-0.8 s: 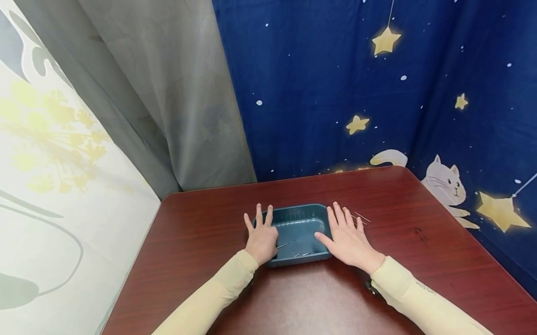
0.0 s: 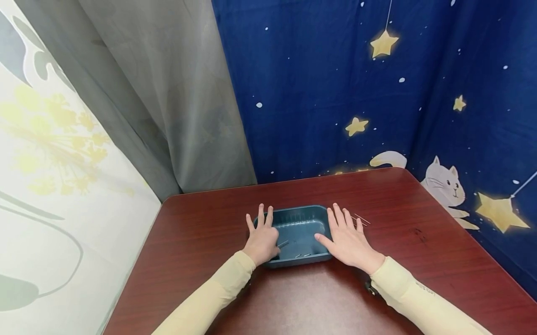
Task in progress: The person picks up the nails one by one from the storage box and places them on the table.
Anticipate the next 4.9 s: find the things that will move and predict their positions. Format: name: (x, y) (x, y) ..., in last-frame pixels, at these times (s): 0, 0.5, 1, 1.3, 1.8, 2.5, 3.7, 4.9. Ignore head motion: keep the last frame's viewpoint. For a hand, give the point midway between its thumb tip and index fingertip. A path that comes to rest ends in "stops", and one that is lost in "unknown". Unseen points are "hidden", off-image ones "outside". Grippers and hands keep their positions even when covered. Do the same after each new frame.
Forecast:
thin silver nail: (283, 245) (281, 238) (271, 231) (261, 224) (239, 225) (223, 239) (222, 242) (220, 245)
left hand: (273, 251) (270, 246) (259, 239) (249, 235) (228, 237) (214, 248) (214, 250) (266, 241)

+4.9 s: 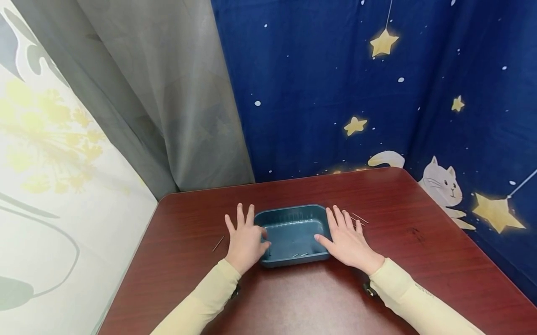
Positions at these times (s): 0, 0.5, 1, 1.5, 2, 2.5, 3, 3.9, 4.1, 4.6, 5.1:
thin silver nail: (270, 250) (271, 249) (271, 248) (271, 247) (273, 246) (274, 235) (265, 227) (232, 231) (227, 236) (225, 241) (223, 241)
left hand: (264, 241) (264, 247) (264, 248) (261, 239) (260, 246) (263, 244) (252, 236) (222, 240) (217, 245) (214, 250) (213, 251)

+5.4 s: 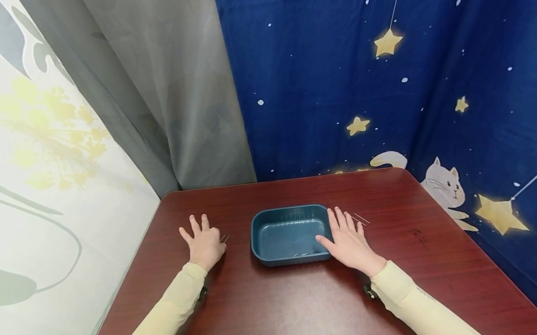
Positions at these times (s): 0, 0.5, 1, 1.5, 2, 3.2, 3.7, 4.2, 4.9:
thin silver nail: (296, 255) (296, 255) (296, 255) (296, 255) (292, 255) (291, 247) (288, 240) (271, 231) (238, 228)
left hand: (215, 245) (246, 230) (277, 243) (283, 255) (274, 254) (276, 251) (271, 247) (257, 240) (226, 239)

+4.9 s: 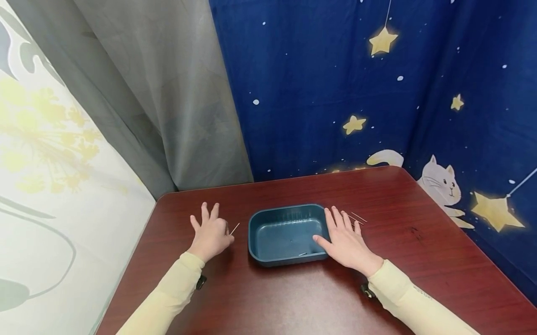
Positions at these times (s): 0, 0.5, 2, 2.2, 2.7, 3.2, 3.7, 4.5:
thin silver nail: (234, 229) (227, 238) hidden hidden (227, 245) stops
left hand: (223, 240) (218, 250) (237, 223) (255, 226) (298, 250) (300, 255) (299, 252) (297, 251)

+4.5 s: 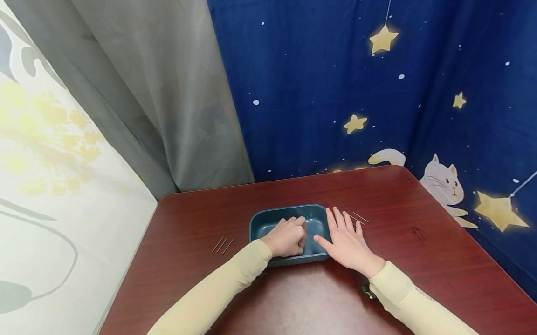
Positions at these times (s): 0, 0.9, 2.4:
thin silver nail: hidden (279, 235) (236, 243)
left hand: (297, 251) (270, 238) (231, 245)

